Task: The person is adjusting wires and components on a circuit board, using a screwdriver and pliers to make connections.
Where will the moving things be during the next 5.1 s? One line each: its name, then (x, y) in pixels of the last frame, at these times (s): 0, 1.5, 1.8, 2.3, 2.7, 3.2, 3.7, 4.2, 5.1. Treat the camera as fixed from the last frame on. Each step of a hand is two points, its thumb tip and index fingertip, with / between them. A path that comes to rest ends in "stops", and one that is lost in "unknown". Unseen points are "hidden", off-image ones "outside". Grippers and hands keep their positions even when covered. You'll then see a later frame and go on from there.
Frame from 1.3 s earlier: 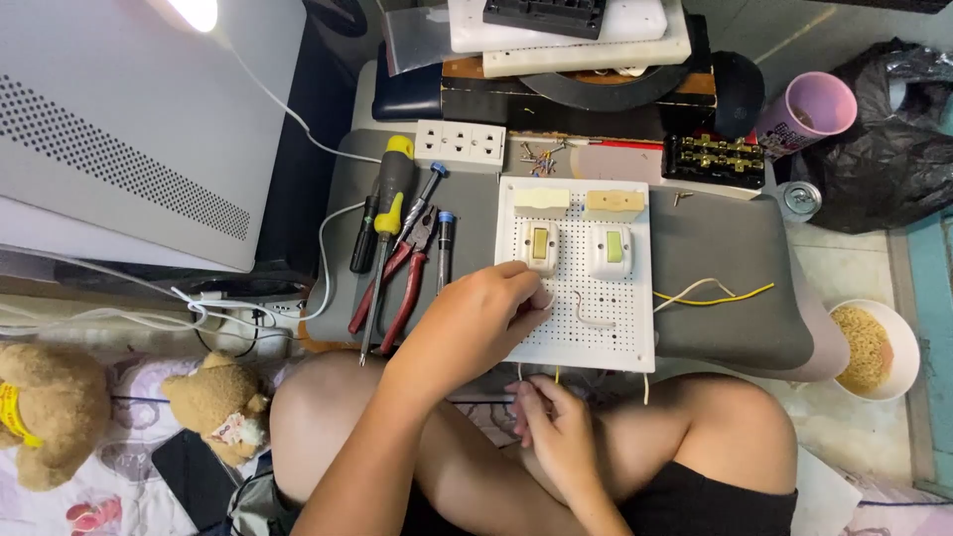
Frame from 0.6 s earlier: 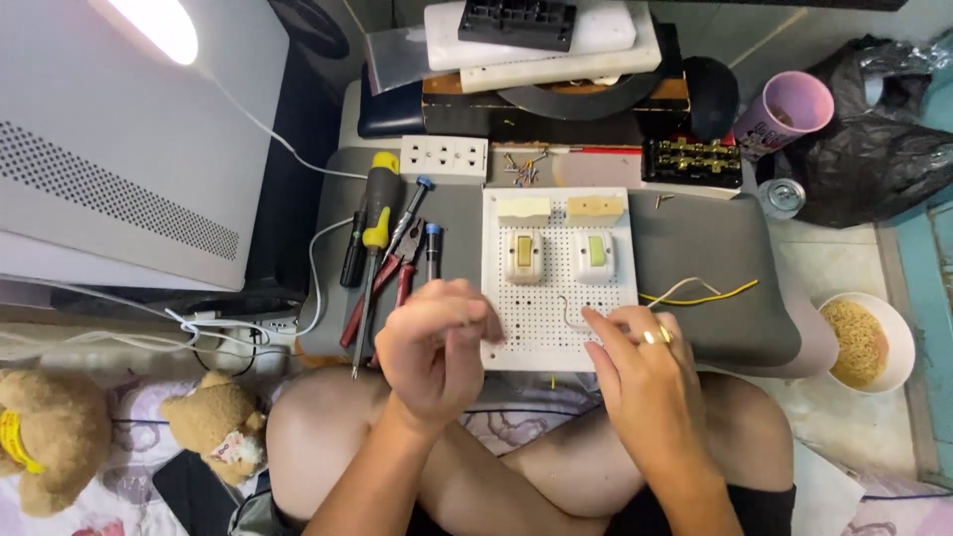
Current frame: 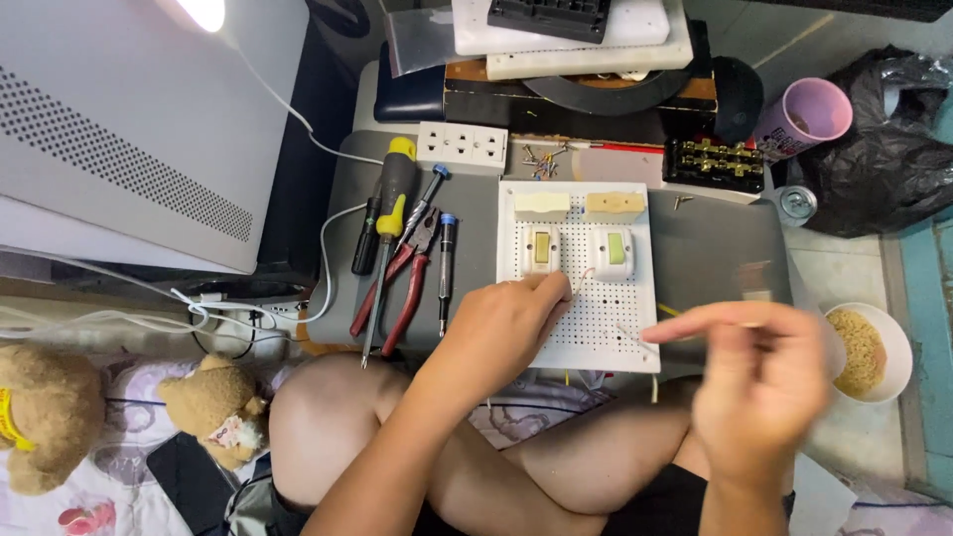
white perforated circuit board: (576, 275) (576, 275) (576, 275) (576, 275) (576, 275) (576, 275) (576, 275) (579, 269) (592, 289)
black precision screwdriver with blue cap: (445, 270) (445, 270) (445, 270) (445, 270) (445, 270) (445, 270) (445, 270) (496, 188) hidden
bunch of white wire pieces: hidden (580, 322) (512, 249) (555, 147) (556, 148) (573, 147) stops
left hand: (566, 306)/(545, 306) (585, 298)/(588, 318) (537, 267)/(513, 209) (511, 133)/(519, 118) (505, 144)/(512, 143) (498, 140)/(510, 135) (448, 248)/(426, 252) (471, 231)/(441, 249) (555, 250)/(558, 198)
right hand: (729, 316)/(705, 327) (586, 340)/(568, 356) (635, 350)/(613, 353) (613, 147)/(616, 152) (619, 143)/(635, 165) (678, 245)/(667, 246) (583, 367)/(590, 322) (597, 271)/(607, 231) (593, 301)/(614, 251)

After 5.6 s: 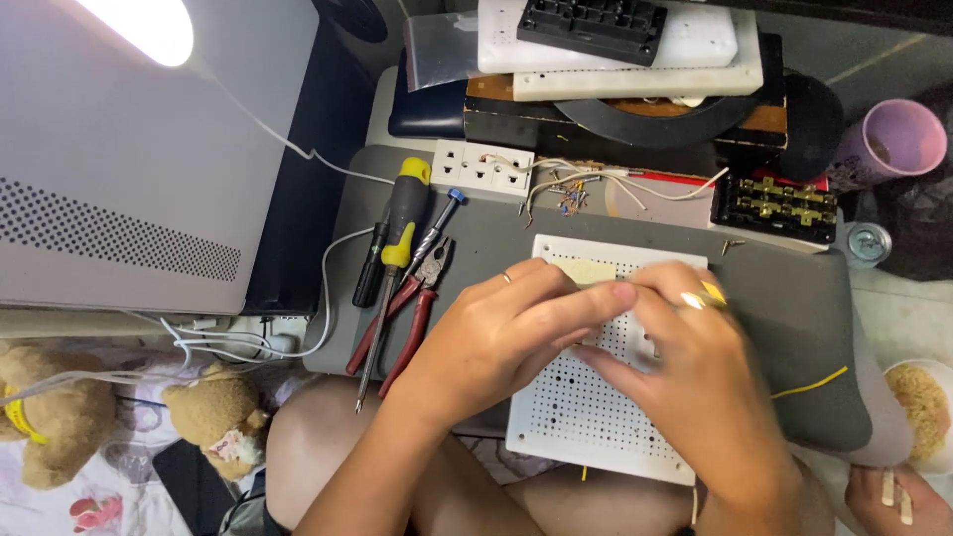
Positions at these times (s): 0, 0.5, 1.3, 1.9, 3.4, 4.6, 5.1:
left hand: (587, 313)/(618, 291) (575, 311)/(612, 257) (583, 310)/(606, 257) (564, 304)/(609, 255) (582, 319)/(605, 268) (581, 327)/(611, 269) (575, 323)/(585, 275)
right hand: (581, 345)/(612, 309) (559, 357)/(563, 295) (557, 352)/(571, 305) (562, 358)/(569, 300) (558, 355)/(565, 320) (563, 339)/(565, 305) (566, 323)/(573, 308)

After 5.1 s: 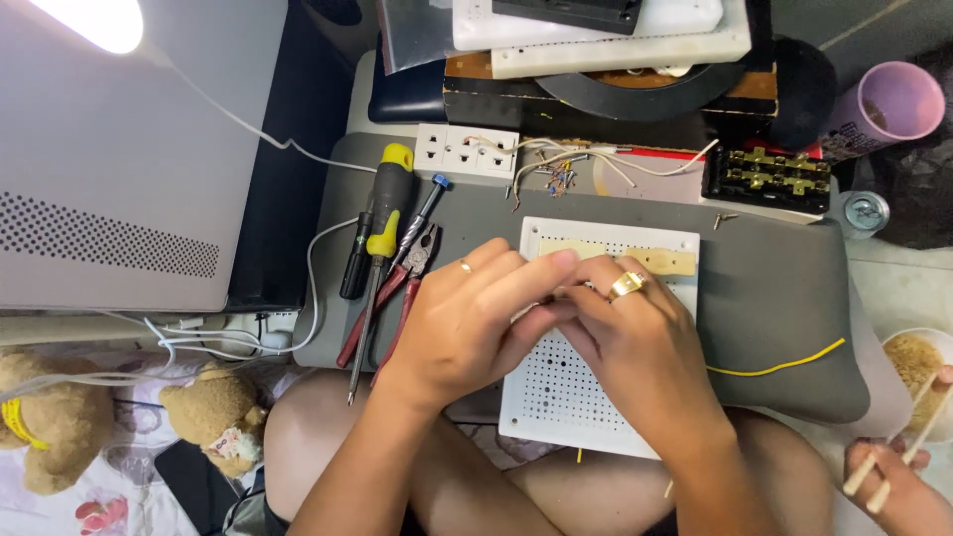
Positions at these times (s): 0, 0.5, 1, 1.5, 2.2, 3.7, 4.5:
long metal screw: hidden (579, 210) (584, 185) stops
left hand: (560, 306)/(567, 256) (470, 265)/(408, 222) (501, 268)/(466, 205) (589, 308)/(603, 259) (605, 306)/(609, 269) (618, 302)/(655, 272) (609, 303)/(619, 262)
right hand: (554, 306)/(560, 291) (583, 196)/(591, 200) (616, 169)/(615, 157) (594, 310)/(590, 305) (594, 313)/(583, 300) (575, 334)/(585, 311) (572, 337)/(580, 287)

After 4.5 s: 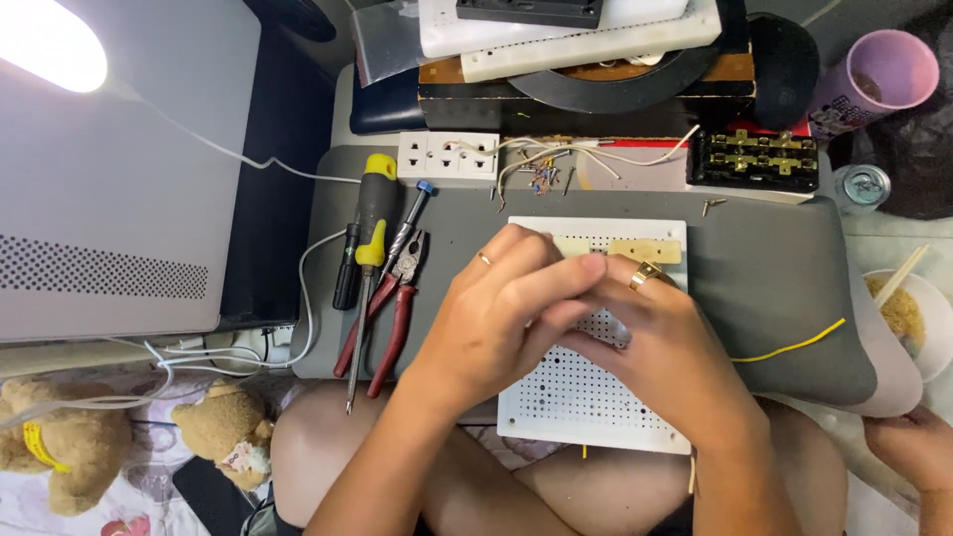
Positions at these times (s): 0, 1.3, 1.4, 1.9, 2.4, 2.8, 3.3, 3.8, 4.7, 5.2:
left hand: (585, 299)/(588, 257) (593, 304)/(612, 265) (577, 297)/(609, 265) (565, 298)/(604, 264) (579, 304)/(607, 269) (573, 306)/(595, 252) (563, 304)/(595, 256) (563, 307)/(544, 265) (570, 311)/(578, 252) (573, 316)/(593, 259)

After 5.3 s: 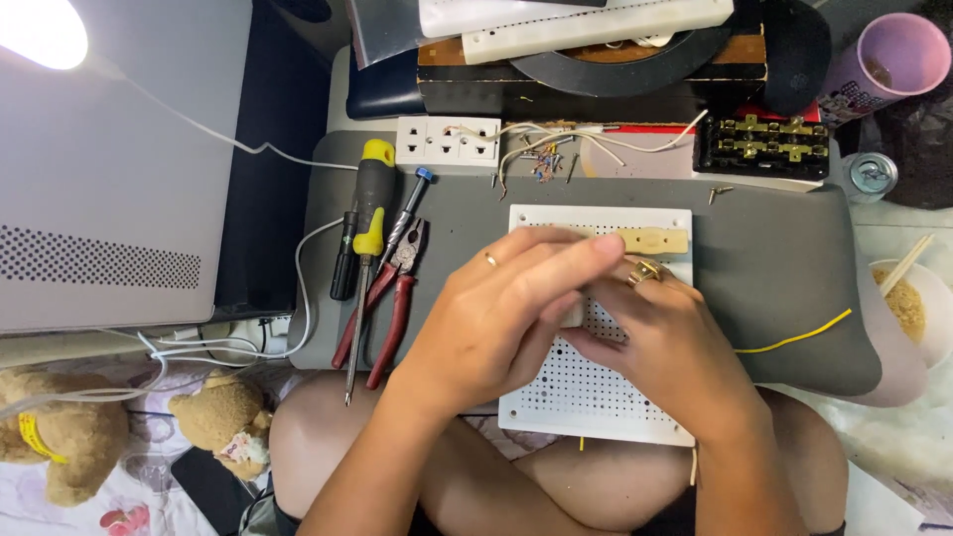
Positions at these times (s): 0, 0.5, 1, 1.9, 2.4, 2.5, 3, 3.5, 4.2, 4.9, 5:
white switch with tan rocker: (569, 308) (570, 289) (564, 292) (570, 289) (564, 299) (563, 298) (558, 299) (558, 300) (560, 300) (567, 299) (574, 296)
black precision screwdriver with blue cap: hidden (488, 260) (469, 197) (527, 241) (540, 240) (541, 241) (550, 240) (549, 241) (542, 242) (532, 239) (514, 218)
long metal screw: hidden (571, 298) (571, 298) (571, 298) (571, 298) (571, 298) (571, 298) (573, 308) (612, 167) (597, 189) (597, 189)
left hand: (564, 291)/(607, 246) (500, 266)/(425, 215) (456, 253)/(517, 205) (562, 328)/(556, 252) (537, 324)/(560, 264) (537, 324)/(558, 267) (554, 332)/(543, 272) (555, 321)/(543, 278) (559, 332)/(554, 258) (551, 300)/(566, 252) (485, 268)/(545, 224)
right hand: (567, 331)/(574, 277) (571, 315)/(574, 260) (566, 324)/(570, 280) (570, 323)/(575, 267) (574, 340)/(583, 255) (569, 344)/(575, 248) (571, 338)/(578, 255) (569, 314)/(572, 308) (613, 174)/(611, 170) (566, 329)/(563, 275) (575, 323)/(559, 262)

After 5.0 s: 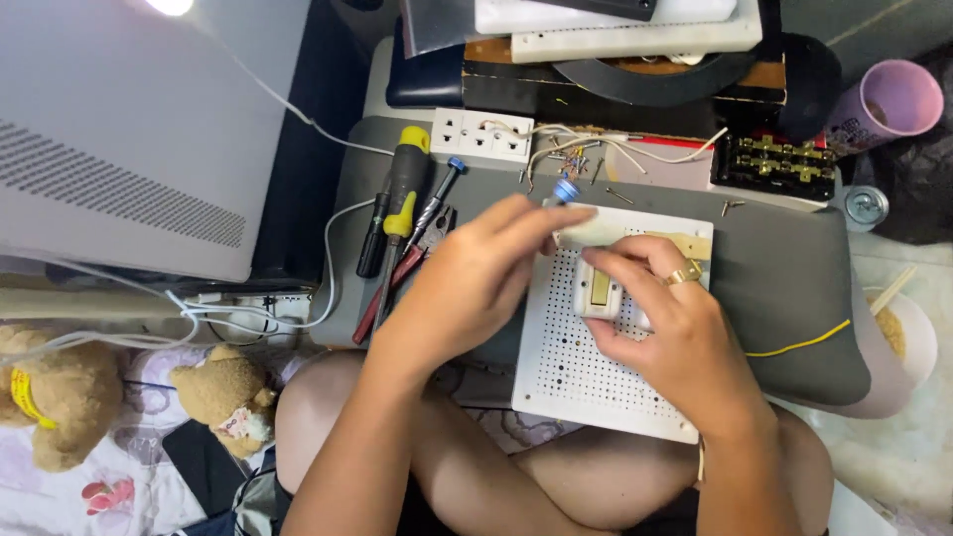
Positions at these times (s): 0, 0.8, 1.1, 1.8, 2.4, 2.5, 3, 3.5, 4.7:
white switch with tan rocker: (599, 287) (611, 282) (614, 273) stops
black precision screwdriver with blue cap: (555, 205) (522, 220) (522, 219) (532, 216) (539, 225) (540, 225) (558, 231) (530, 209) (578, 240)
left hand: (521, 252)/(586, 212) (535, 220)/(524, 158) (533, 219)/(518, 160) (539, 215)/(524, 160) (546, 222)/(532, 167) (548, 223)/(533, 169) (560, 240)/(567, 173) (539, 220)/(513, 152) (587, 259)/(570, 216)
right hand: (595, 314)/(587, 254) (598, 304)/(622, 259) (613, 296)/(629, 252) stops

